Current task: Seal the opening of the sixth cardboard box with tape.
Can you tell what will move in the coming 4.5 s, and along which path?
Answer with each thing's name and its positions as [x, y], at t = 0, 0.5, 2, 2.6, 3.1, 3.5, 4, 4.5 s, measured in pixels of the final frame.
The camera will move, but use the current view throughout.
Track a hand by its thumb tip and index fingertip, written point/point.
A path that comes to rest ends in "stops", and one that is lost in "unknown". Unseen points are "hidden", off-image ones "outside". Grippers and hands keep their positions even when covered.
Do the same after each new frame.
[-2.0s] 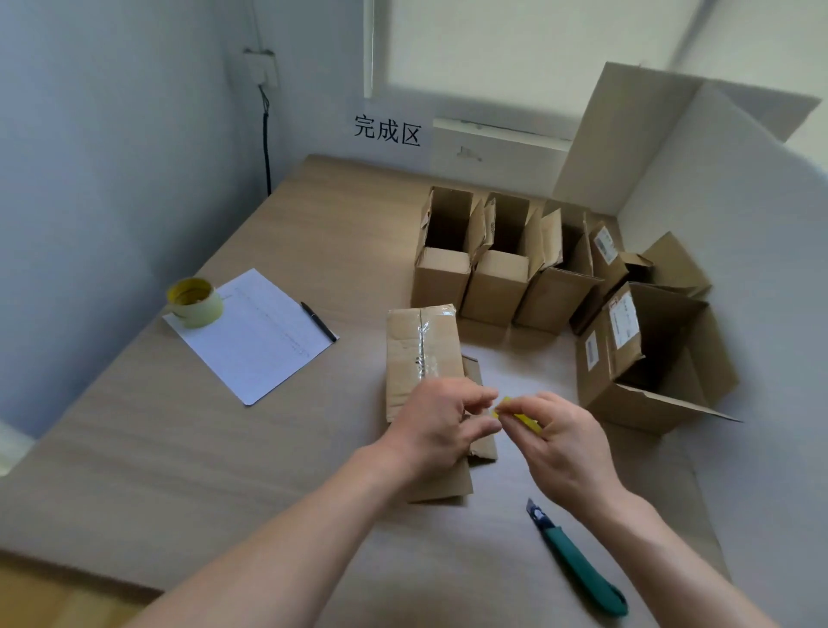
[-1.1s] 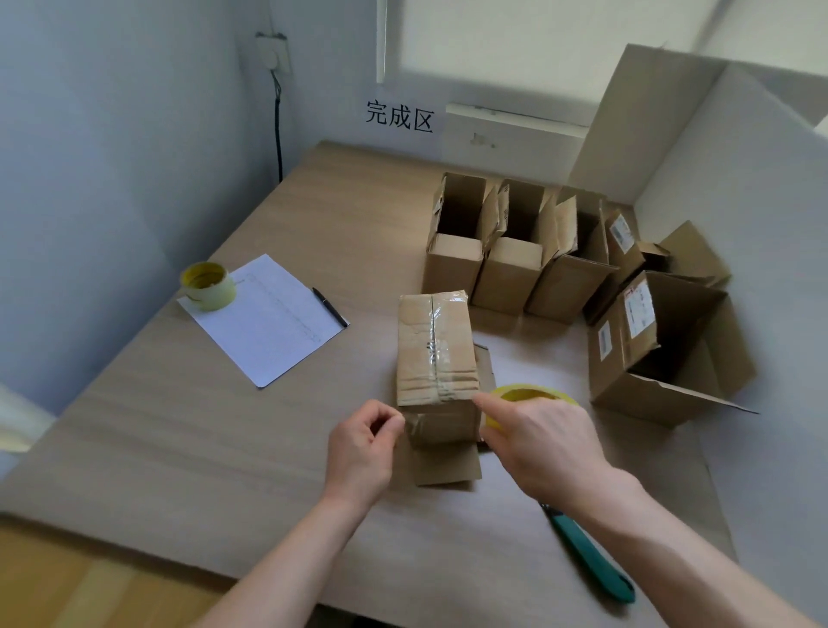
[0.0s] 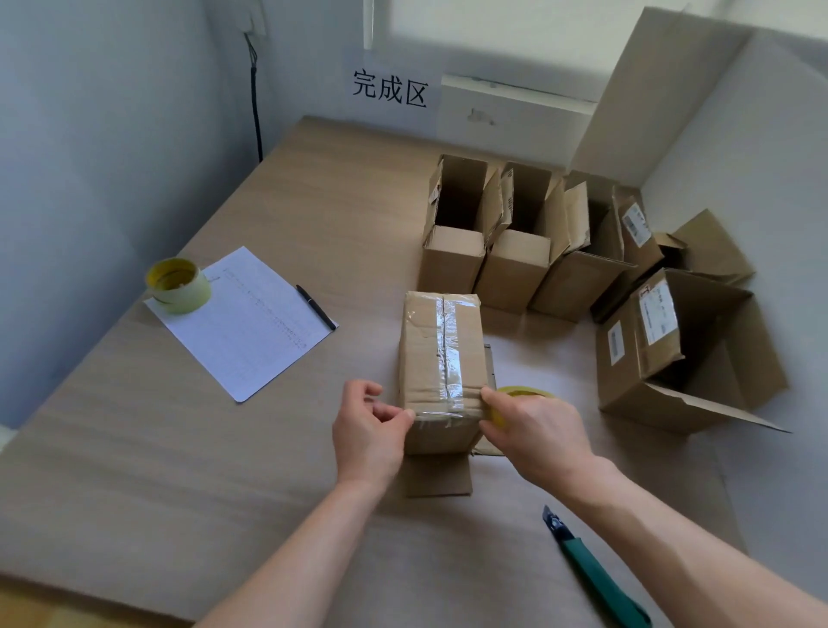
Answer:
plain cardboard box: [442, 375] [445, 361] [448, 395] [439, 390] stops
green utility knife: [596, 574] [596, 574] [596, 574] [596, 574] [578, 557] [529, 494] [542, 491] hidden
left hand: [409, 412]/[387, 397] [450, 423]/[459, 384] [497, 445]/[506, 382] [511, 431]/[512, 412] [500, 412]/[514, 403] [505, 417]/[519, 404] [506, 413]/[517, 401] [509, 413]/[515, 408]
right hand: [480, 413]/[481, 385] [481, 427]/[485, 395] [512, 442]/[525, 433] [511, 421]/[525, 409] [575, 591]/[582, 559] [521, 509]/[516, 477] [537, 509]/[537, 477] [512, 431]/[519, 382]

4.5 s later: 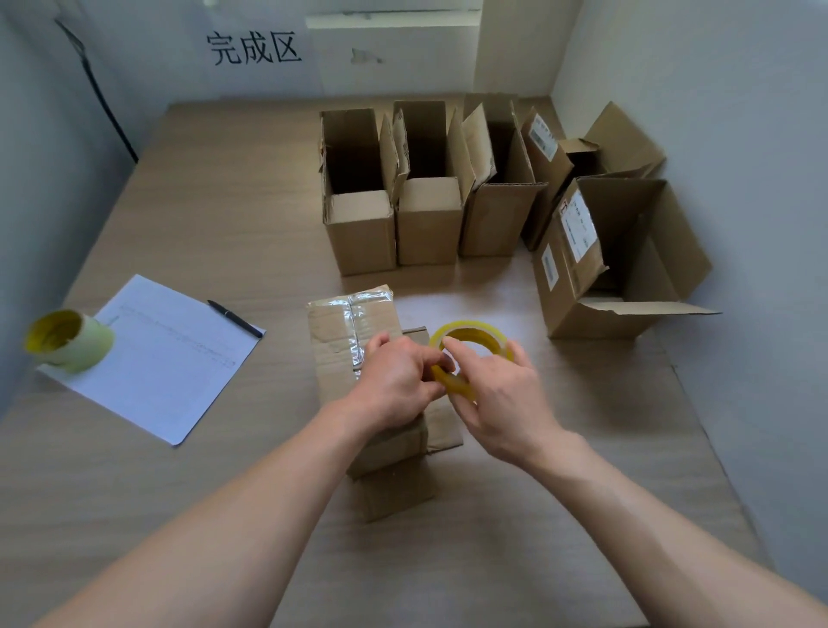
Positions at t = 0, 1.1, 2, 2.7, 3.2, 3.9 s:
plain cardboard box: [365, 381] [354, 380] [323, 382] [338, 374] [343, 372] [335, 365]
yellow tape roll: [470, 355] [472, 391] [541, 499] stops
left hand: [448, 377]/[453, 369] [428, 411]/[430, 371] [372, 391]/[330, 356] [397, 428]/[366, 373] [400, 433]/[364, 380] [374, 401]/[359, 372]
right hand: [455, 394]/[448, 343] [467, 390]/[492, 389] [398, 412]/[412, 360] [339, 334]/[345, 291] [355, 280]/[358, 303] [386, 366]/[381, 337]

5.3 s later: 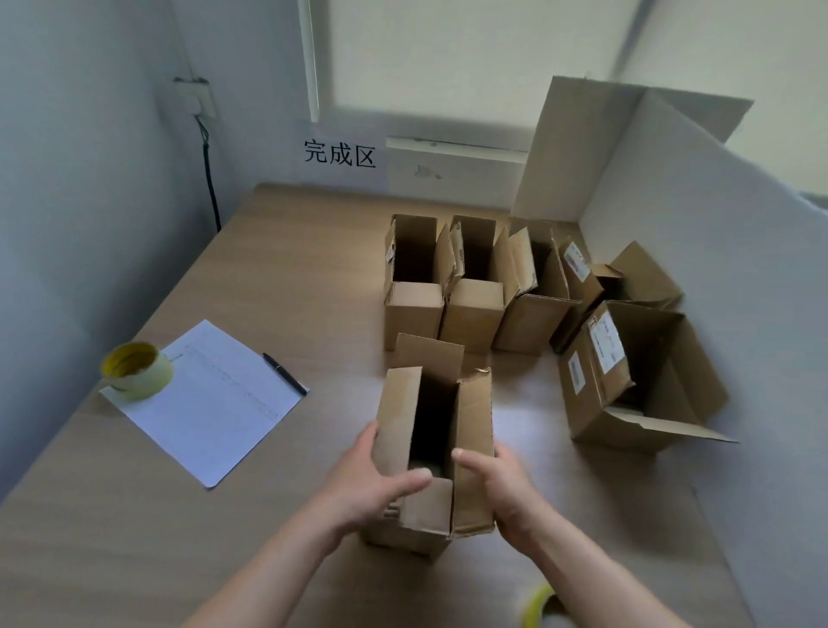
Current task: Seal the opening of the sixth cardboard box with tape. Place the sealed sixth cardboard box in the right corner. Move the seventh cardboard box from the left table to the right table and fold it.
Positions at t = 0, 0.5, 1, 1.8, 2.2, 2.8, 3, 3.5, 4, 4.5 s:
plain cardboard box: [433, 447] [517, 410] [552, 373] [563, 368] stops
left hand: [436, 475]/[398, 429] [486, 414]/[502, 406] [536, 365]/[545, 356] [406, 448]/[394, 448] outside unknown
right hand: [453, 442]/[448, 441] [565, 407]/[566, 355] [612, 363]/[596, 350] [446, 409]/[448, 399] outside unknown

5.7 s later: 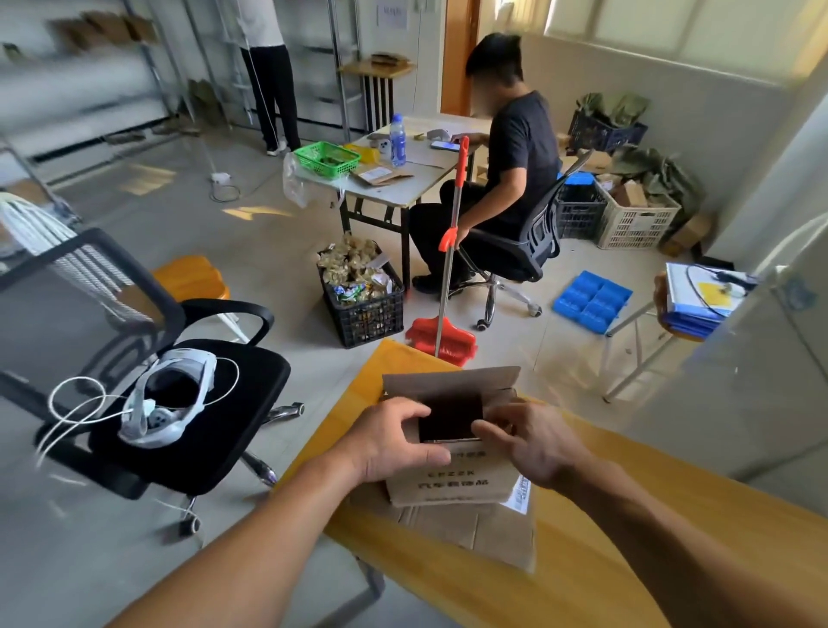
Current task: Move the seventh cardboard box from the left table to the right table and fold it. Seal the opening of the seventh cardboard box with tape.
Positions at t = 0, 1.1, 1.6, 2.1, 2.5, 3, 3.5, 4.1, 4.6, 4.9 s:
cardboard box with printed text: [452, 438] [576, 457] outside hidden hidden hidden hidden hidden hidden hidden
left hand: [448, 452]/[430, 409] [531, 398]/[536, 388] outside unknown
right hand: [473, 418]/[488, 437] [668, 467]/[675, 437] unknown

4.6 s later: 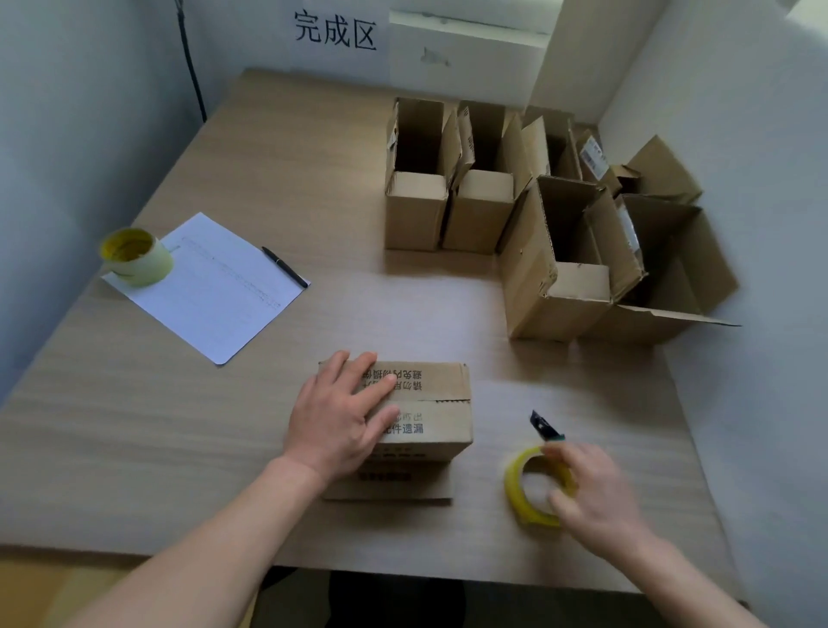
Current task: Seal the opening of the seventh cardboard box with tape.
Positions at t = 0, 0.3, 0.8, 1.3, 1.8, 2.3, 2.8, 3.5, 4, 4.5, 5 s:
yellow tape roll: [541, 486] [537, 467] [427, 395] [421, 399] [418, 391] [399, 386] [377, 392] [400, 386] [504, 399] [503, 406] [501, 418]
cardboard box with printed text: [399, 421] [401, 419] [399, 432] [387, 435] [387, 435] [387, 435] [387, 435] [395, 429] [403, 421] stops
left hand: [393, 406]/[386, 385] [393, 405]/[389, 385] [368, 395]/[377, 376] [393, 360]/[418, 344] [376, 362]/[386, 367] [300, 374]/[311, 381] [305, 398]/[314, 402] [332, 370]/[340, 348] [337, 371]/[346, 353] stops
right hand: [552, 490]/[540, 457] [539, 505]/[544, 497] [440, 377]/[447, 401] [429, 382]/[431, 403] [418, 415]/[427, 395] [413, 402]/[418, 390] [392, 398]/[395, 372] [417, 400]/[423, 387] [485, 378]/[507, 386] [484, 384]/[508, 393] [484, 394]/[500, 401]

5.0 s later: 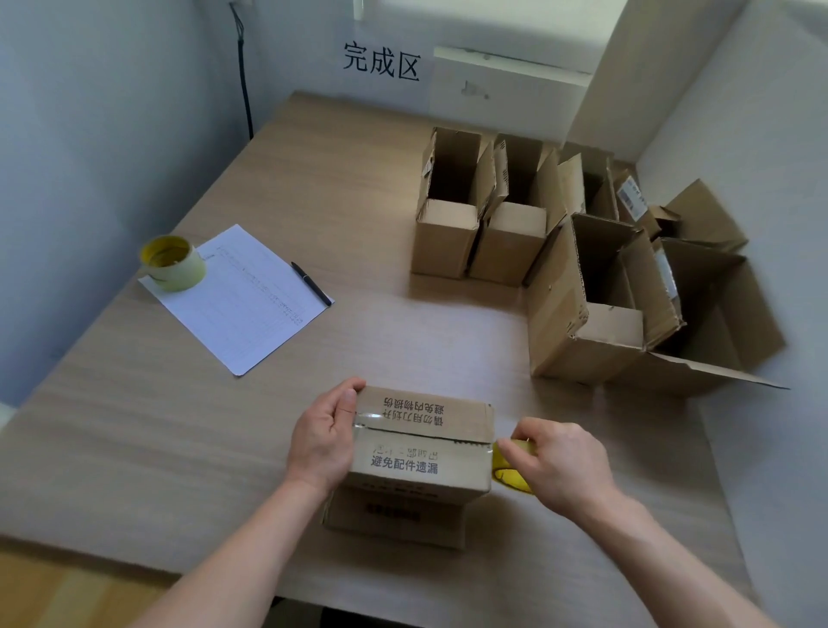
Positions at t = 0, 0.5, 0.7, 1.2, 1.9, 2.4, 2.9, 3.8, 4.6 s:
yellow tape roll: [517, 465] [550, 469] [550, 469] [550, 469] [447, 536] [439, 542] [440, 544] [427, 567] [410, 579]
green utility knife: [603, 537] [603, 537] [603, 537] [603, 537] [603, 537] [587, 506] [528, 546] [485, 530] hidden
cardboard box with printed text: [414, 453] [424, 453] [411, 454] [415, 425] [433, 403] [435, 408] [435, 408] [435, 408] [429, 404]
left hand: [350, 390]/[364, 383] [432, 415]/[397, 375] [373, 394]/[356, 357] [394, 374]/[387, 335] [450, 508]/[432, 497] [432, 491]/[433, 510] [431, 490]/[435, 506] [428, 488]/[419, 517] [425, 528]/[431, 533]
right hand: [501, 435]/[518, 444] [458, 448]/[456, 402] [458, 450]/[459, 399] [446, 449]/[473, 433] [439, 415]/[462, 368] [561, 499]/[575, 450] [511, 524]/[494, 489] [495, 524]/[486, 494] [422, 479]/[431, 426]

